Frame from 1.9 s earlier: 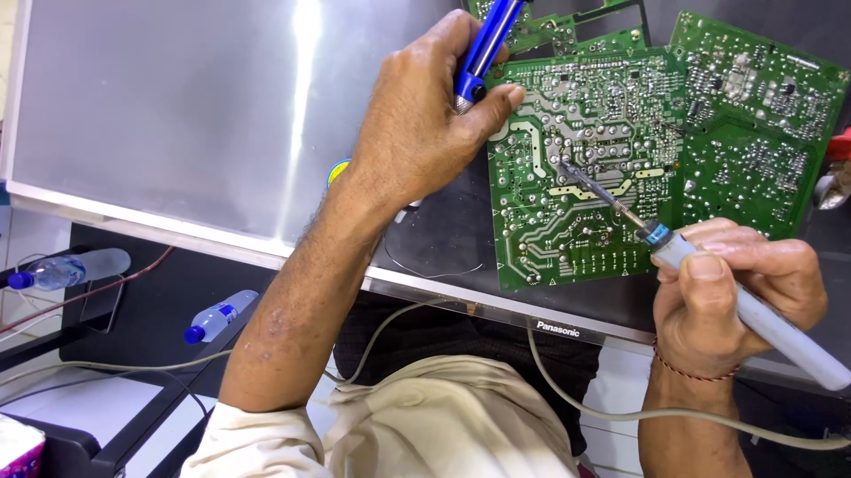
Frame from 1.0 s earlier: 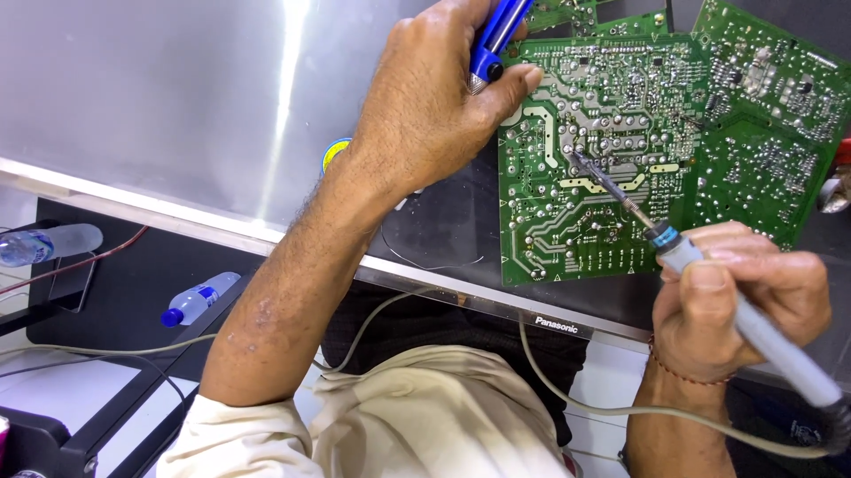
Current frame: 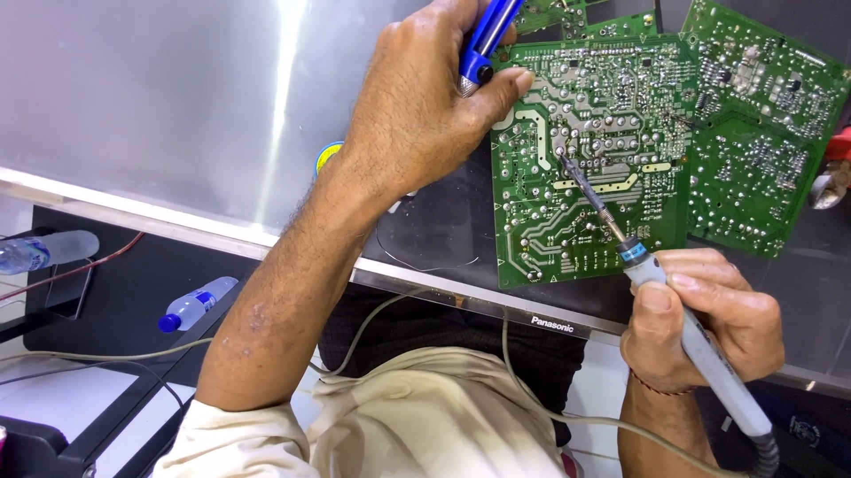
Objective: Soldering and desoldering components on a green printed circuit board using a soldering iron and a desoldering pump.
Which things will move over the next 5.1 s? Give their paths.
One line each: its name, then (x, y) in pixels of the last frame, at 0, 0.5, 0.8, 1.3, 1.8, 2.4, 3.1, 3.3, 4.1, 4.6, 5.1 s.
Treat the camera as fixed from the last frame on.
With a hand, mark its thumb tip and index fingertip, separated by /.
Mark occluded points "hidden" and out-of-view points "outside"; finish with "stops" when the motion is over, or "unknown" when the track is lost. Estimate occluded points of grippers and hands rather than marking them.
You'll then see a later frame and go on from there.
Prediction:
blue and silver desoldering pump: (475, 69) (474, 69) (474, 72) (475, 71) (474, 72) (467, 65) (569, 37) (557, 40) (328, 22) (521, 33) (538, 32)
left hand: (526, 78)/(489, 47) (526, 78)/(502, 41) (528, 79)/(497, 45) (527, 77)/(489, 47) (527, 77)/(492, 48) (533, 72)/(476, 58) outside/(596, 28) outside/(591, 12) outside/(304, 41) outside/(580, 8) outside/(543, 5)
right hand: (653, 285)/(686, 288) (682, 274)/(695, 299) (686, 275)/(704, 297) (683, 278)/(702, 295) (679, 278)/(698, 296) (683, 274)/(701, 296) (682, 276)/(702, 295) (685, 276)/(701, 296) (685, 274)/(704, 291) (680, 271)/(700, 292) (677, 279)/(700, 291)

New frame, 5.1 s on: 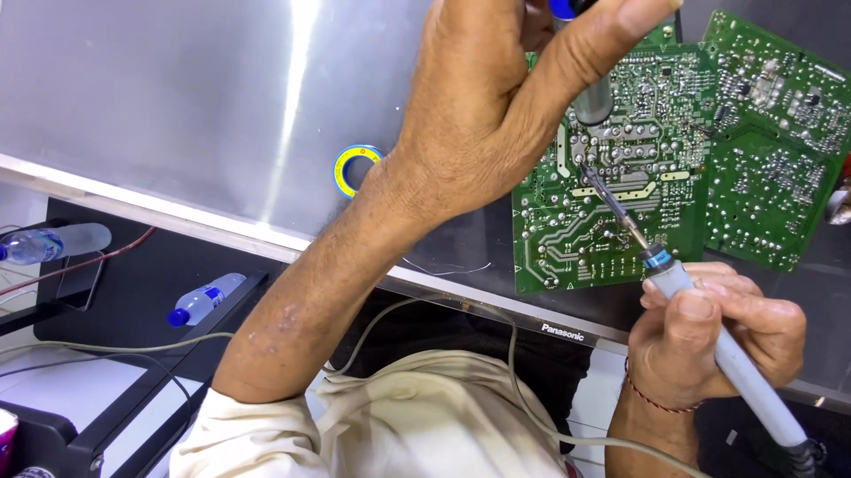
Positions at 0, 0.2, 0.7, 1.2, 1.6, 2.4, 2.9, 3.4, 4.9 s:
blue and silver desoldering pump: (580, 40) (584, 43) (578, 62) (584, 77) (586, 94) (506, 56) (507, 61) (514, 60) (518, 59)
left hand: (638, 1)/(586, 13) (648, 15)/(591, 7) (640, 39)/outside (659, 54)/(620, 25) (653, 96)/outside (544, 7)/(527, 0) (556, 15)/(515, 24) (562, 12)/(506, 27) (575, 12)/outside

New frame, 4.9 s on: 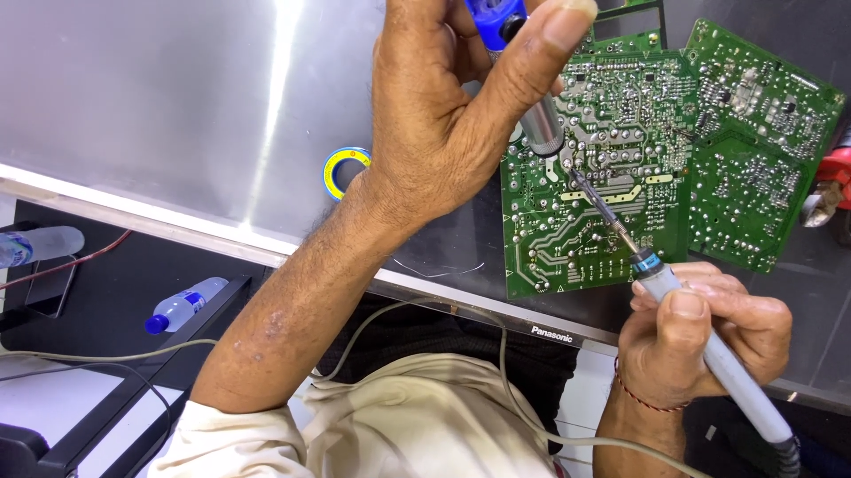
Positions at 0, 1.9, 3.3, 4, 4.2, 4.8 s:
blue and silver desoldering pump: (515, 66) (560, 38) (545, 69) (560, 84) (573, 98) (563, 103)
left hand: (572, 21)/outside outside/(565, 8) (593, 30)/outside (620, 68)/(583, 9) (644, 104)/outside (631, 102)/(600, 21)

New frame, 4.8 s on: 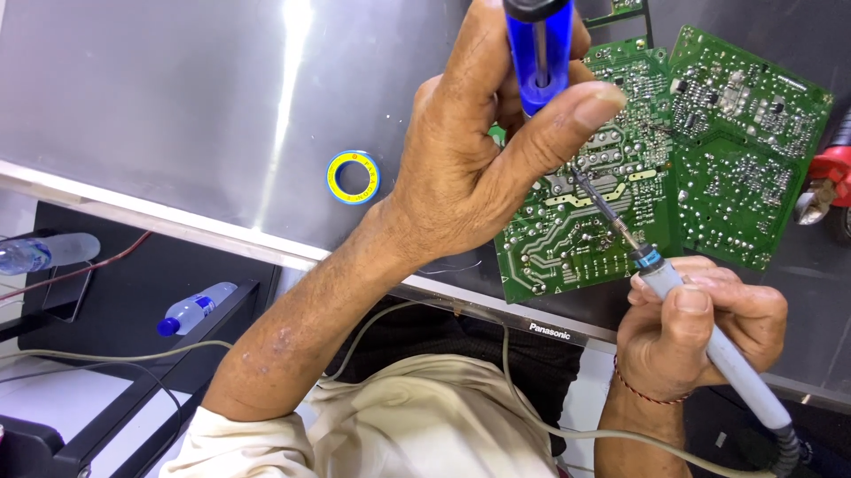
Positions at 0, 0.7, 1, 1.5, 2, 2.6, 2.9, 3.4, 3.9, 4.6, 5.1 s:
grey-handled soldering iron: (682, 307) (722, 324) (784, 298) (850, 196) (804, 160) (771, 180) (766, 188) (758, 186) (758, 180) (764, 181) (746, 243)
blue and silver desoldering pump: (544, 106) outside outside (484, 36) (488, 30) (478, 43) stops
green circuit board with thick pale traces: (585, 171) (585, 171) (585, 171) (606, 168) (605, 187) (594, 169) (597, 171) (598, 170) (599, 166) (596, 167) (594, 171)
left hand: (605, 104)/(575, 31) (564, 18)/(516, 3) outside (524, 69)/(504, 77) (516, 76)/(508, 77) (535, 74)/(515, 77) (536, 73)/(519, 79) (536, 72)/(521, 78) (537, 70)/(518, 77) (537, 72)/(518, 79) (532, 72)/(517, 65)
right hand: (693, 287)/(706, 294) (739, 315)/(738, 307) (761, 300)/(793, 269) outside (793, 133)/(804, 165) (770, 161)/(767, 161) (764, 170)/(766, 164) (758, 167)/(758, 163) (757, 165)/(752, 162) (762, 167)/(761, 165) (741, 229)/(766, 223)

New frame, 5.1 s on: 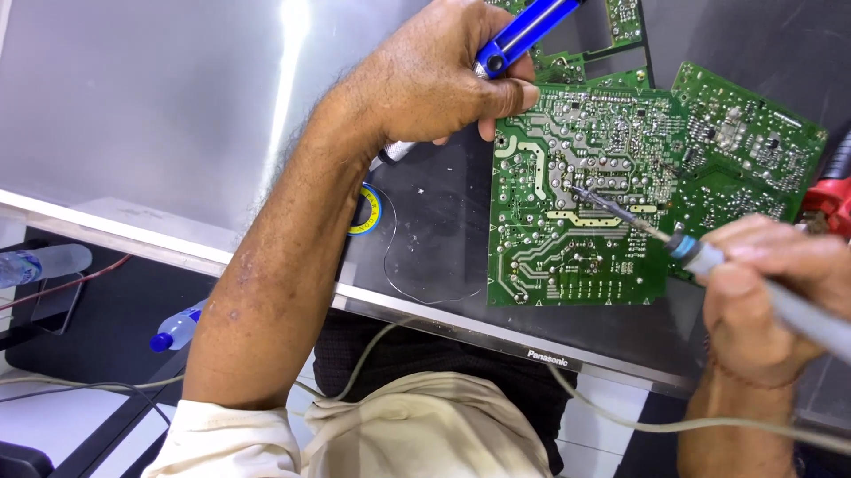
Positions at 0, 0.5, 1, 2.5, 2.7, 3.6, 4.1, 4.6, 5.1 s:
grey-handled soldering iron: (731, 279) (666, 338) (665, 342) (699, 298) (697, 296) (710, 292) (708, 290) (740, 302) (717, 305)
left hand: (534, 96)/(521, 88) (529, 100)/(521, 88) (526, 102)/(520, 89) (532, 99)/(516, 91) (532, 100)/(518, 96) stops
right hand: (727, 264)/(752, 261) (647, 331)/(677, 318) (648, 334)/(680, 331) (701, 275)/(715, 287) (696, 274)/(713, 284) (714, 268)/(723, 282) (708, 266)/(720, 279) (746, 282)/(752, 295) (716, 282)/(728, 295)

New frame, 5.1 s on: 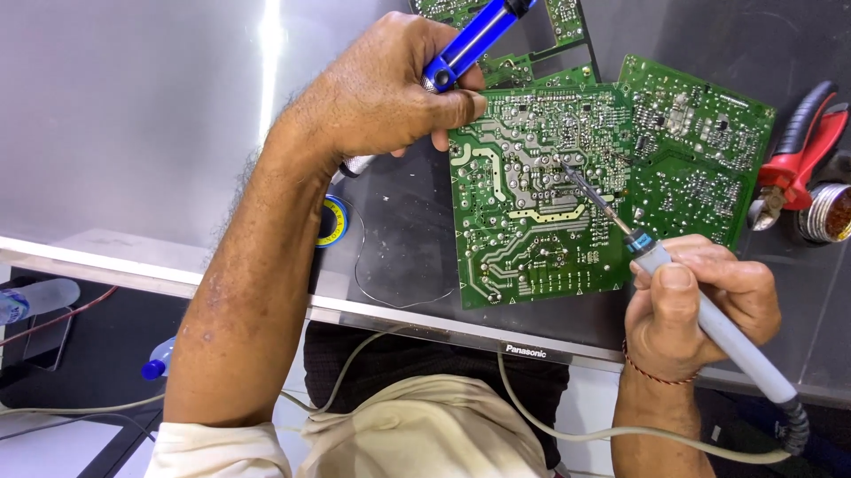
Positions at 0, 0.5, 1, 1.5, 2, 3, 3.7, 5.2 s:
grey-handled soldering iron: (678, 284) (676, 279) (686, 275) (682, 269) (684, 273) (701, 254) (696, 260) (680, 282)
right hand: (674, 262)/(689, 273) (677, 257)/(691, 268) (687, 253)/(695, 264) (681, 250)/(695, 258) (680, 253)/(692, 260) (707, 231)/(707, 246) (698, 237)/(700, 248) (678, 264)/(690, 266)

